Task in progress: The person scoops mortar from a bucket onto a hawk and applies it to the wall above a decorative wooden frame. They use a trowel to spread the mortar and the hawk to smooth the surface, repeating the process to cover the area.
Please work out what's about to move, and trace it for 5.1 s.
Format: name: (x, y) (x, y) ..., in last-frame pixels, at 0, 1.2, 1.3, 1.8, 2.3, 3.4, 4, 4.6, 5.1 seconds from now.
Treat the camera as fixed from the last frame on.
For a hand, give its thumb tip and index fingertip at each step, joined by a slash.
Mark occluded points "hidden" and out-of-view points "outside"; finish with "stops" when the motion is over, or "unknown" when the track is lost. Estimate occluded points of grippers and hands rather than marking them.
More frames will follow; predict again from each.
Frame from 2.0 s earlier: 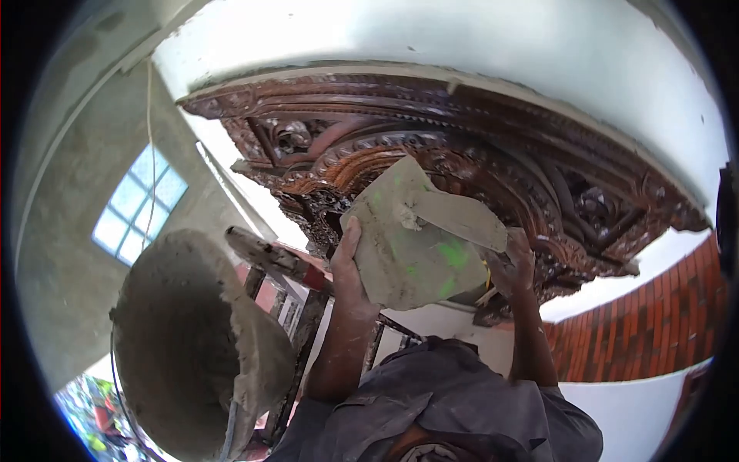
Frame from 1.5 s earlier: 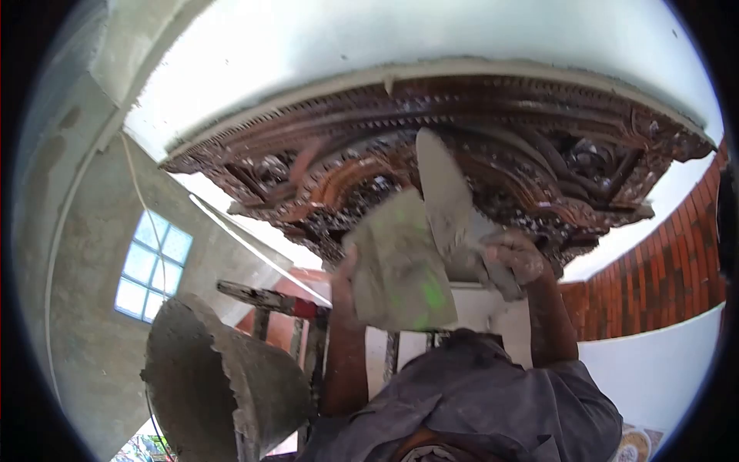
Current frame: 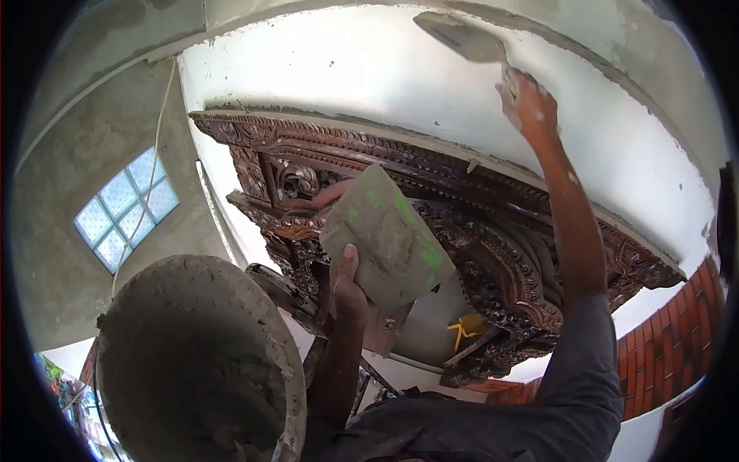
pointed trowel with wooden handle: (479, 47) (607, 87) (623, 104) (464, 243) (457, 63) (436, 7) (563, 229) (454, 91) (417, 5)
green mortar-covered hawk (float): (385, 237) (386, 243) (386, 242) (402, 215) (382, 220) (375, 226) (379, 222) (368, 223) (367, 223)
left hand: (347, 246)/(354, 230) (347, 247)/(356, 233) (346, 245)/(358, 230) (369, 243)/(361, 218) (342, 240)/(342, 216) (343, 239)/(342, 226) (343, 232)/(346, 217) (351, 256)/(332, 235) (342, 241)/(336, 224)
right hand: (502, 86)/(512, 71) (600, 99)/(601, 99) (619, 133)/(619, 124) (489, 283)/(494, 272) (484, 102)/(494, 90) (453, 38)/(470, 36) (561, 239)/(561, 239) (481, 134)/(489, 121) (440, 38)/(456, 36)

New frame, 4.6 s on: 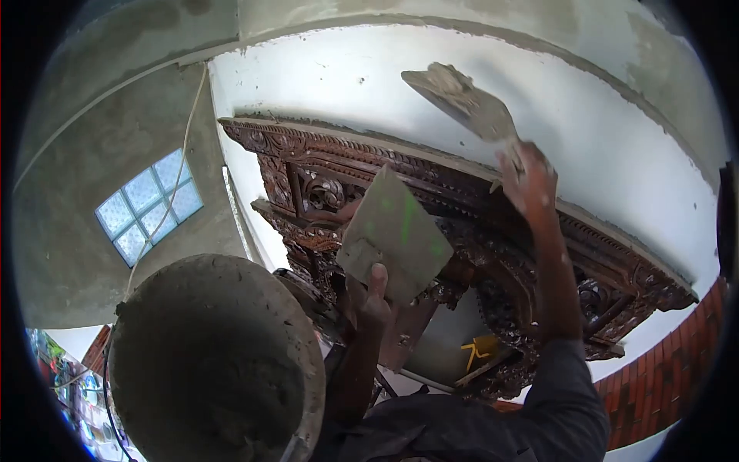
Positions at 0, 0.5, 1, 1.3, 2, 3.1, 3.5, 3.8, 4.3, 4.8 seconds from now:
pointed trowel with wooden handle: (479, 113) (445, 27) (461, 57) (473, 32) (416, 27) (584, 92) (484, 309) (519, 305) (459, 289) (507, 84)
green mortar-covered hawk (float): (394, 237) (392, 237) (390, 243) (386, 245) (389, 247) (402, 253) (448, 303) (429, 271) (418, 238) (403, 244)
left hand: (375, 267)/(358, 247) (368, 252)/(362, 236) (368, 258)/(364, 244) (365, 259)/(359, 248) (366, 258)/(359, 245) (367, 258)/(375, 246) (423, 277)/(441, 275) (395, 264)/(407, 253) (371, 269)/(383, 243) (360, 265)/(360, 248)
right hand: (504, 156)/(511, 142) (467, 60)/(482, 58) (483, 92)/(492, 88) (482, 59)/(494, 57) (433, 51)/(447, 51) (593, 127)/(595, 125) (521, 318)/(518, 318) (533, 345)/(533, 348) (488, 323)/(492, 309) (534, 120)/(540, 111)

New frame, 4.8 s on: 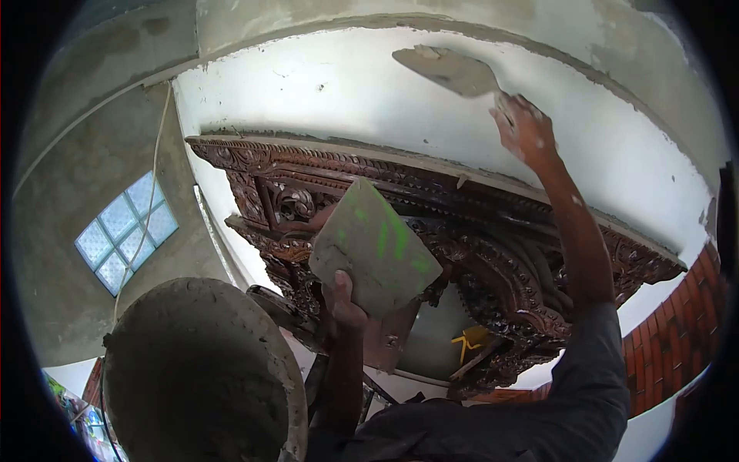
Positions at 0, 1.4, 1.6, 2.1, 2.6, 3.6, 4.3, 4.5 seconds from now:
pointed trowel with wooden handle: (465, 77) (560, 113) (486, 137) (164, 340) (222, 395) (441, 193) (471, 238) (451, 297)
green mortar-covered hawk (float): (373, 248) (370, 244) (372, 250) (382, 295) (369, 278) (381, 262) (408, 310) (402, 305)
left hand: (331, 274)/(331, 257) (340, 251)/(347, 236) (348, 243)/(353, 234) (347, 260)/(344, 250) (336, 256)/(341, 243) (333, 256)/(353, 239) (370, 293)/(391, 280) (363, 290)/(385, 278)
right hand: (496, 111)/(502, 101) (573, 162)/(572, 156) (533, 181)/(529, 159) (194, 348)/(193, 340) (207, 367)/(210, 353) (468, 241)/(470, 226) (470, 296)/(468, 283) (455, 313)/(455, 301)

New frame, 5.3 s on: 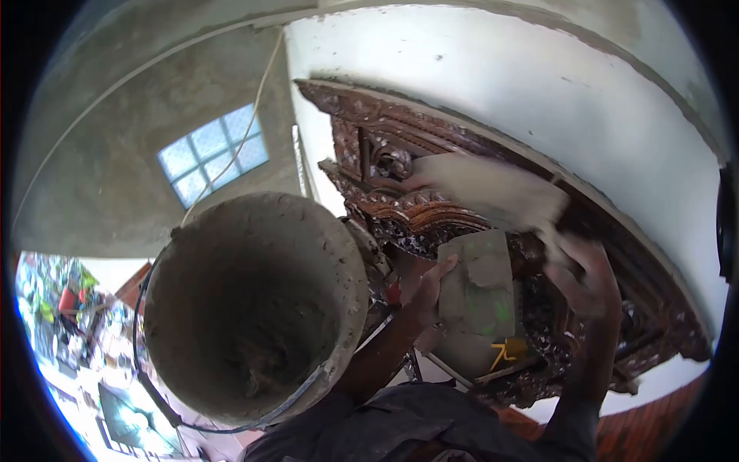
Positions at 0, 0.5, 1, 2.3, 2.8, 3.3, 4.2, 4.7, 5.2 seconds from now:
pointed trowel with wooden handle: (514, 202) (318, 282) (332, 243) stops
green mortar-covered hawk (float): (476, 284) (460, 313) (493, 132) (420, 27) (485, 29) (596, 84) (483, 11) (439, 38) (529, 37)
left hand: (454, 257)/(476, 257) (429, 265)/(446, 258) (460, 120)/(467, 103) (435, 35)/(416, 21) (507, 50)/(474, 25) (615, 129)/(579, 91) (454, 1)/(459, 0) (445, 53)/(414, 34) (552, 60)/(496, 40)
right hand: (547, 270)/(546, 244) (366, 243)/(373, 228) (586, 192)/(598, 183) (581, 193)/(598, 184) (580, 195)/(597, 188) (582, 195)/(597, 194) stops

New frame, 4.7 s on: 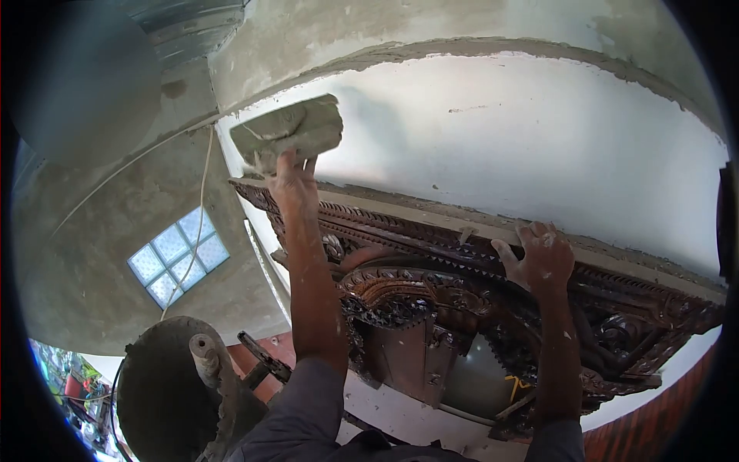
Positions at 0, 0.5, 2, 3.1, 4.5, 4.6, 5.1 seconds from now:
green mortar-covered hawk (float): (288, 132) (374, 87) (572, 64) (649, 121) (646, 121) (631, 100) (545, 197)
left hand: (292, 149)/(267, 136) (407, 103)/(343, 108) (428, 230)/(416, 207) stops
right hand: (502, 243)/(527, 230) (501, 244)/(524, 235) (558, 54)/(580, 70) (604, 116)/(641, 116) (648, 125)/(652, 117) (647, 100)/(645, 93) (544, 221)/(550, 185)

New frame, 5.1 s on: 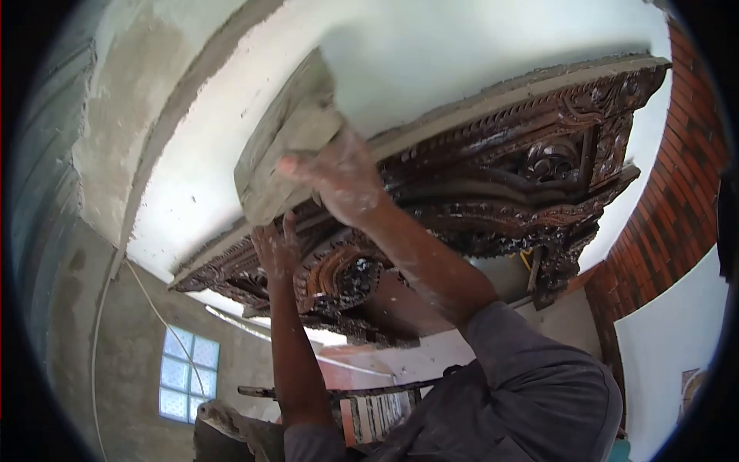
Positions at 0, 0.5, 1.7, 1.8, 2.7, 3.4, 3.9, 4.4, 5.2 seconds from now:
green mortar-covered hawk (float): (289, 139) outside (159, 161) (173, 159) (193, 148) (185, 151) (157, 207) (140, 212) (236, 62)
left hand: (291, 213)/(275, 205) (291, 217)/(271, 209) (294, 218)/(268, 211) (291, 219)/(270, 213) (290, 224)/(273, 215) (292, 222)/(268, 211) (287, 222)/(260, 216) (290, 222)/(265, 215) (288, 221)/(268, 211)
right hand: (287, 161)/(301, 120) outside (151, 213)/(161, 167) (162, 207)/(176, 165) (185, 201)/(200, 142) (171, 200)/(184, 166) (151, 234)/(156, 198) (148, 205)/(140, 189) (285, 26)/(268, 14)

